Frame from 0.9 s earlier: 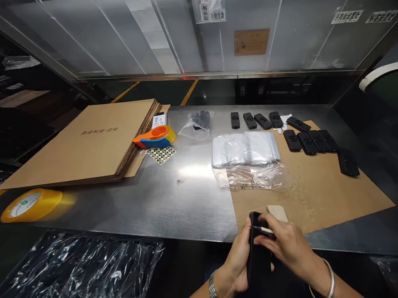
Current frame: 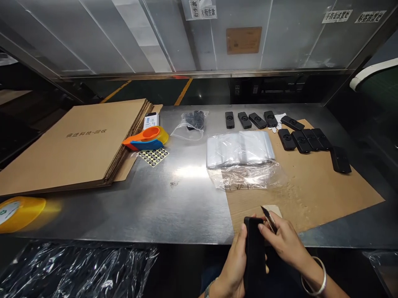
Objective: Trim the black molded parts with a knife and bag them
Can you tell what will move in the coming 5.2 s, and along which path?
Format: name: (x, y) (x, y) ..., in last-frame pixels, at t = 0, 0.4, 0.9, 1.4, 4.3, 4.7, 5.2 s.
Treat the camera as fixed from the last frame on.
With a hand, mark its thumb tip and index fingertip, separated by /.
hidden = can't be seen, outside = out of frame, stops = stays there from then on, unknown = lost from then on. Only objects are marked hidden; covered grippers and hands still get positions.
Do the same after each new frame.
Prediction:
black molded plastic shell: (255, 252) (250, 248) (244, 238) hidden (255, 218) stops
cream utility knife: (271, 223) (267, 226) (281, 252) (313, 203) stops
clear plastic bag: hidden hidden hidden hidden (262, 209) (250, 199) (237, 201)
left hand: (242, 222)/(259, 225) (240, 221)/(248, 215) (234, 213)/(253, 226) unknown
right hand: (259, 225)/(258, 225) (255, 232)/(253, 223) (268, 249)/(261, 224) (304, 195)/(306, 187) (268, 218)/(272, 219) (258, 201)/(256, 206) (239, 205)/(242, 206)

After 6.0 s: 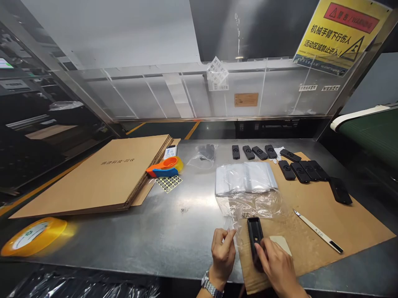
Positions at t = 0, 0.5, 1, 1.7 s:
black molded plastic shell: (256, 243) (262, 268) (257, 260) (281, 227)
clear plastic bag: (235, 222) (237, 224) (239, 230) (271, 220)
left hand: (230, 236)/(238, 230) (239, 230)/(243, 226) (250, 246)/(256, 239) (274, 231)/(281, 230)
right hand: (256, 246)/(258, 251) (273, 273)/(277, 290) (271, 265)/(267, 269) (297, 238)/(290, 237)

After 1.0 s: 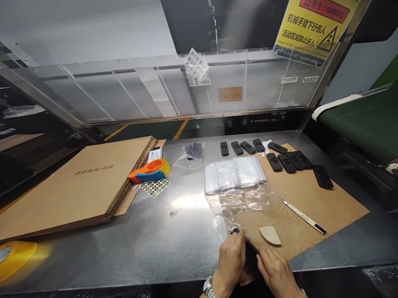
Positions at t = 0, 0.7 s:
black molded plastic shell: (249, 252) (267, 219)
clear plastic bag: (229, 226) (257, 213)
left hand: (241, 240)/(246, 232) (260, 223)/(267, 221)
right hand: (262, 255)/(259, 260) (282, 227)/(277, 226)

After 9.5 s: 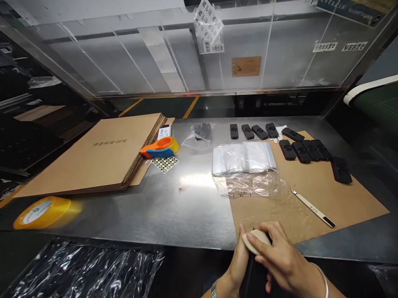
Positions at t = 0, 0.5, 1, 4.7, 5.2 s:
black molded plastic shell: (256, 269) (250, 244) (237, 234) (212, 230) (211, 234)
cream utility knife: (313, 208) (313, 208) (313, 208) (244, 257) (249, 249)
beige wedge sponge: (256, 241) (248, 270) (273, 234) (273, 215) (273, 215)
left hand: (242, 224)/(277, 255) (241, 216)/(252, 214) (234, 214)/(241, 218) (189, 238)/(189, 212) (189, 248)/(182, 220)
right hand: (262, 257)/(248, 235) (249, 286)/(239, 263) (272, 241)/(268, 227) (258, 272)/(246, 255) unknown

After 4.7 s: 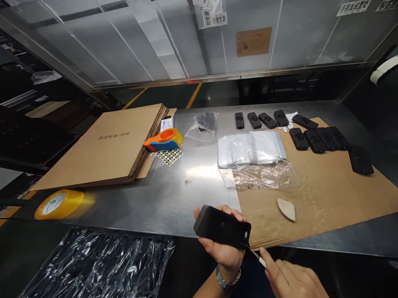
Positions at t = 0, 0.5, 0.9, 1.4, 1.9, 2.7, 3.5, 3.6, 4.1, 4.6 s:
black molded plastic shell: (223, 228) (222, 232) (222, 232) (226, 222) (230, 224) (231, 225) (238, 223) (238, 225) (245, 223) (263, 233)
cream utility knife: (264, 263) (269, 254) (272, 247) (277, 240) (274, 249) (276, 250) (276, 249) (276, 248) (298, 251) (273, 246)
left hand: (199, 237)/(197, 208) (198, 248)/(189, 217) (199, 244)/(191, 216) (205, 214)/(208, 195) (209, 213)/(212, 194) (212, 215)/(212, 196) (220, 209)/(222, 193) (221, 213)/(222, 194) (232, 201)/(243, 193) (255, 208)/(272, 228)

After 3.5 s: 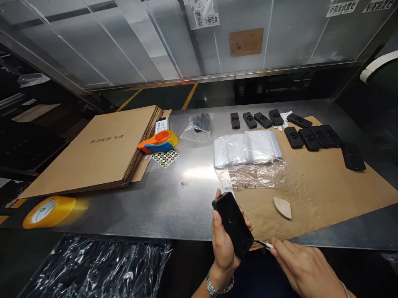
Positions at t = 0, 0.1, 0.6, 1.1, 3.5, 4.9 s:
black molded plastic shell: (233, 223) (233, 225) (241, 223) (259, 232) hidden (264, 209)
cream utility knife: (271, 248) (271, 246) (294, 250) (271, 246) (336, 200) (331, 188)
left hand: (215, 210)/(217, 193) (216, 214)/(217, 194) (227, 202)/(239, 193) (251, 208)/(267, 226) unknown
right hand: (276, 251)/(270, 249) (274, 248)/(272, 256) (278, 241)/(279, 252) (261, 251)/(272, 258) (307, 196)/(302, 200) (262, 163)/(256, 160)

